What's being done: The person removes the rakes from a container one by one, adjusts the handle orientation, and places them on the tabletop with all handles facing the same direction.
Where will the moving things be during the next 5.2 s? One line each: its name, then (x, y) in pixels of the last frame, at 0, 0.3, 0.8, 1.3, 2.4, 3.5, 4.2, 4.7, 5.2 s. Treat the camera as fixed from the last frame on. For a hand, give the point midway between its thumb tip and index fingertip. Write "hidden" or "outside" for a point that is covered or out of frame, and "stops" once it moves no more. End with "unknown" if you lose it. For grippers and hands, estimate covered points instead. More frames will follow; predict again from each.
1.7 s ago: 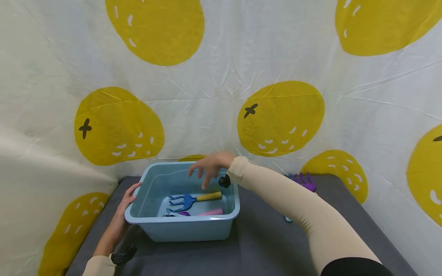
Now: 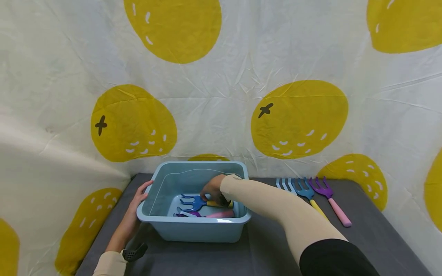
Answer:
blue rake with yellow handle: (207, 202) (204, 204) (202, 190) (203, 184) (256, 166) (329, 205) (350, 230) (358, 243) (367, 256)
right hand: (217, 205) (215, 205) (213, 194) (213, 187) (267, 174) (339, 214) (361, 242) unknown

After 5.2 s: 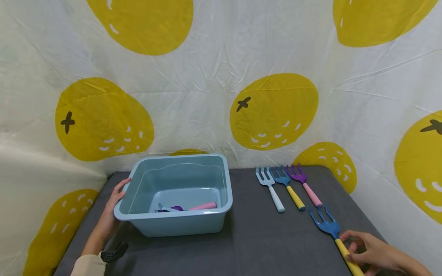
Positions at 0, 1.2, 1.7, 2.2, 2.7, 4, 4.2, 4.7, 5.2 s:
right hand: (349, 251) (350, 246) (334, 212) (306, 187) (274, 162) (197, 157) (186, 165) (175, 188) (177, 210)

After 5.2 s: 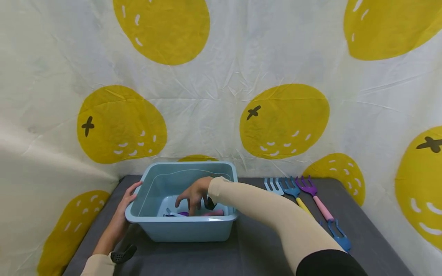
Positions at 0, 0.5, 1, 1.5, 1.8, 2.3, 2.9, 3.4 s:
light blue rake with white handle: (180, 215) (180, 215) (180, 215) hidden hidden hidden (185, 195) hidden
right hand: (186, 215) (192, 218) (201, 223) (196, 229) (196, 229) (196, 223) (197, 200) unknown

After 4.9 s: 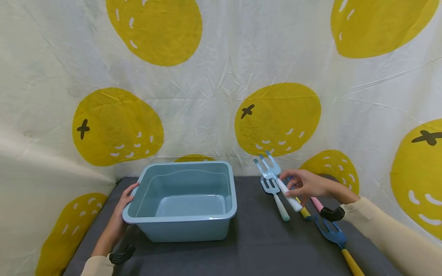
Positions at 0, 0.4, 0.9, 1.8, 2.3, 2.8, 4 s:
light blue rake with white handle: (278, 180) (295, 191) (311, 209) (322, 241) (321, 248) stops
right hand: (288, 189) (305, 199) (321, 217) (333, 253) (333, 261) (332, 262) unknown

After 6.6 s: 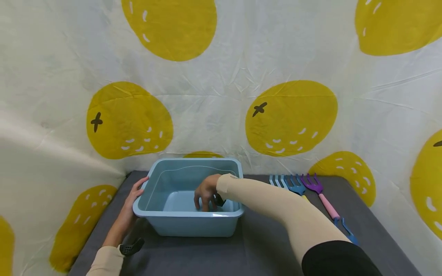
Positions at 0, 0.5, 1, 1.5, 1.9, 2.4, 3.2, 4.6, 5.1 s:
purple rake with pink handle: hidden hidden hidden hidden hidden (191, 209) (209, 178) (278, 181) (296, 202)
right hand: (205, 214) (208, 219) (204, 223) (198, 223) (199, 225) (202, 212) (219, 184) (286, 191) (306, 213)

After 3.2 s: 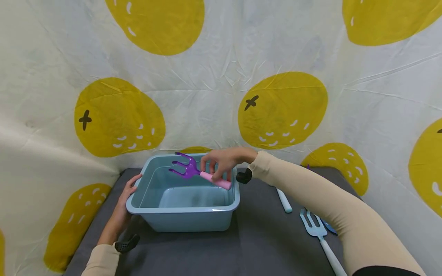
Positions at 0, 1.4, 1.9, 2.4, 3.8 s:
purple rake with pink handle: (200, 173) (269, 174) (288, 195) (298, 218) hidden
right hand: (211, 179) (278, 184) (298, 205) (307, 229) unknown

